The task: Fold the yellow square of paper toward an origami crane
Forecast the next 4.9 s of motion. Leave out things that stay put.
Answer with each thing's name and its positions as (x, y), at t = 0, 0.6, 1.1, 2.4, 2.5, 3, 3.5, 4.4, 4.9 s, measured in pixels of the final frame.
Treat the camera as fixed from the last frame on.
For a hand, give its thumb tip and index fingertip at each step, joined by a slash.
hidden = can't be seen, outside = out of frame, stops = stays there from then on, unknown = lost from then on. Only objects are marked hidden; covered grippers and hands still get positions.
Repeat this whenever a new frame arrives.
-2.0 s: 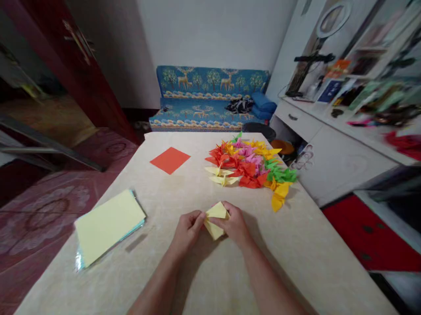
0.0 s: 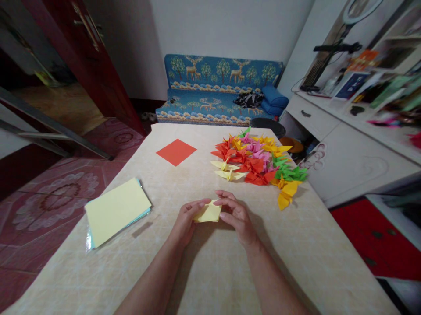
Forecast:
folded pale yellow origami paper: (209, 213) (209, 214) (212, 223) (213, 220) (213, 219) (206, 227) (212, 223) (217, 223) (219, 224)
left hand: (206, 203)/(211, 201) (207, 204)/(212, 202) (206, 202)/(216, 209) (204, 203)/(215, 209) (206, 203)/(215, 206) (200, 200)/(211, 208) (202, 201)/(216, 212) (208, 208)/(219, 209) (216, 214)/(226, 216)
right hand: (221, 215)/(216, 205) (222, 217)/(215, 209) (216, 215)/(209, 208) (219, 219)/(215, 216) (220, 218)/(215, 216) (211, 224)/(206, 219) (216, 212)/(215, 217) (222, 213)/(217, 211) (223, 214)/(222, 215)

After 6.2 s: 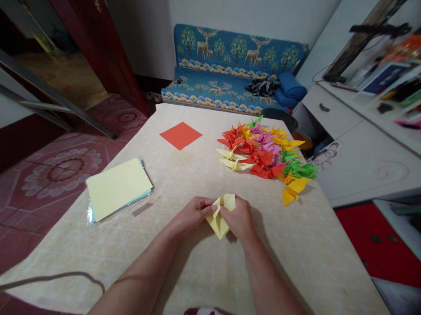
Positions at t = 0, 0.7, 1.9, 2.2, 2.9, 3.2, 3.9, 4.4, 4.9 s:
folded pale yellow origami paper: (221, 215) (220, 214) (217, 212) (218, 211) (213, 194) (212, 190) (211, 191) (212, 191) (218, 214)
left hand: (222, 207)/(223, 215) (219, 207)/(226, 203) (215, 202)/(221, 197) (216, 204)/(220, 195) (210, 193)/(209, 184) (208, 191)/(208, 181) (207, 191)/(206, 180) (208, 191)/(209, 183) (221, 206)/(224, 205)
right hand: (223, 206)/(222, 202) (224, 207)/(222, 203) (223, 206)/(220, 192) (224, 208)/(222, 187) (214, 201)/(216, 200) (217, 202)/(215, 202) (216, 200)/(216, 206) (214, 200)/(226, 187) (218, 205)/(219, 190)

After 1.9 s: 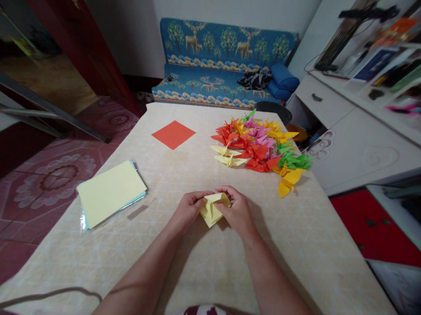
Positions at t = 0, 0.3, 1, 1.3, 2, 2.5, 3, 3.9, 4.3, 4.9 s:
folded pale yellow origami paper: (213, 209) (214, 208) (208, 192) (207, 188) (206, 189) (207, 189) (214, 212) (213, 206) (213, 197) (217, 192)
left hand: (211, 200)/(217, 194) (211, 201)/(216, 192) (205, 191)/(204, 182) (203, 189)/(203, 179) (201, 189)/(201, 178) (202, 189)/(204, 181) (217, 203)/(221, 202) (213, 201)/(217, 207) (208, 194)/(210, 187) (212, 193)/(213, 186)
right hand: (219, 203)/(216, 189) (220, 205)/(217, 184) (210, 198)/(211, 198) (212, 199)/(210, 200) (211, 198)/(212, 204) (210, 198)/(221, 184) (214, 202)/(214, 188) (216, 200)/(215, 195) (218, 194)/(226, 180) (214, 194)/(217, 189)

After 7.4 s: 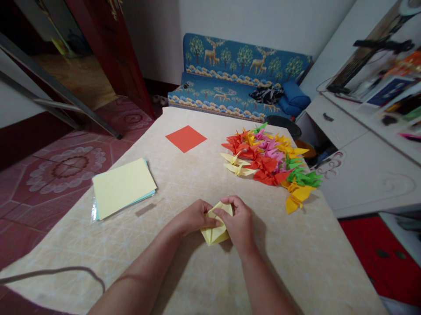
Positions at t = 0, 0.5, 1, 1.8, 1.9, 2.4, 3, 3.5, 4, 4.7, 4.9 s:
folded pale yellow origami paper: (216, 223) (218, 224) (219, 224) (215, 208) (215, 208) (215, 212) stops
left hand: (223, 225)/(221, 226) (224, 228)/(221, 229) (224, 228)/(222, 229) (217, 199)/(217, 193) (218, 200)/(218, 194) (219, 204)/(221, 197) (218, 204)/(220, 197) (221, 205)/(221, 209) (219, 206)/(219, 210) (220, 209)/(221, 212) (222, 208)/(222, 213)
right hand: (217, 208)/(222, 203) (225, 201)/(233, 196) (233, 198)/(232, 196) (226, 199)/(226, 201) (226, 201)/(225, 204) (226, 205)/(223, 202) (230, 204)/(224, 201) (223, 203)/(219, 201) (222, 204)/(221, 202) (224, 206)/(223, 206) (224, 206)/(223, 207)

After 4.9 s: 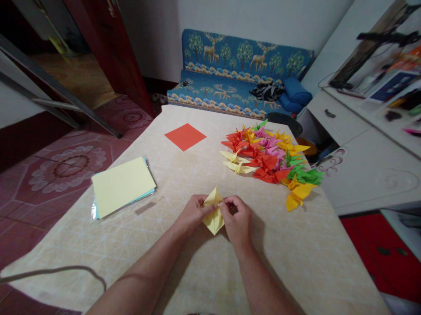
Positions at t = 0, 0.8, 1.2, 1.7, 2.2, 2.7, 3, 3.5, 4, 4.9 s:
folded pale yellow origami paper: (214, 212) (213, 214) (214, 216) (217, 220) (218, 223) (217, 217) (211, 199) (210, 198) (212, 200) (207, 199)
left hand: (221, 206)/(221, 211) (223, 207)/(220, 215) (225, 209)/(218, 218) (225, 215)/(220, 223) (224, 219)/(220, 226) (224, 210)/(220, 217) (210, 193)/(210, 200) (211, 192)/(213, 193) (215, 194)/(216, 192) (209, 191)/(210, 194)
right hand: (224, 204)/(223, 205) (221, 203)/(219, 204) (222, 202)/(221, 209) (227, 198)/(224, 200) (230, 196)/(228, 202) (239, 193)/(233, 199) (224, 200)/(221, 202) (220, 199)/(219, 205) (219, 199)/(219, 204) (214, 206)/(217, 209)

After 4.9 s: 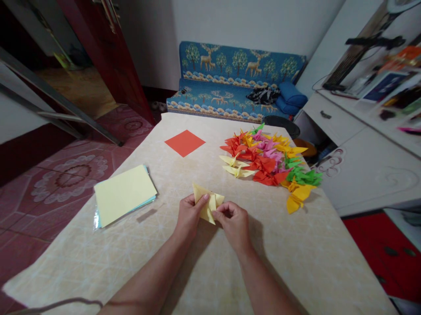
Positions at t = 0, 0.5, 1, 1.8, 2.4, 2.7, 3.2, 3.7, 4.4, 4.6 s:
folded pale yellow origami paper: (208, 204) (215, 221) (217, 225) (217, 228) (218, 213) (218, 212) (219, 213) (219, 212) (220, 216) (221, 216)
left hand: (209, 196)/(211, 199) (223, 214)/(220, 220) (225, 219)/(220, 226) (226, 222)/(222, 228) (219, 213)/(224, 204) (216, 204)/(219, 201) (218, 204)/(220, 202) (217, 202)/(220, 207) (221, 207)/(224, 204) (221, 207)/(224, 205)
right hand: (214, 211)/(218, 214) (217, 211)/(217, 207) (216, 211)/(217, 214) (229, 202)/(220, 204) (226, 204)/(228, 205) (227, 204)/(228, 206) (227, 204)/(227, 208) (227, 204)/(226, 210) (225, 208)/(224, 203) (225, 209)/(225, 204)

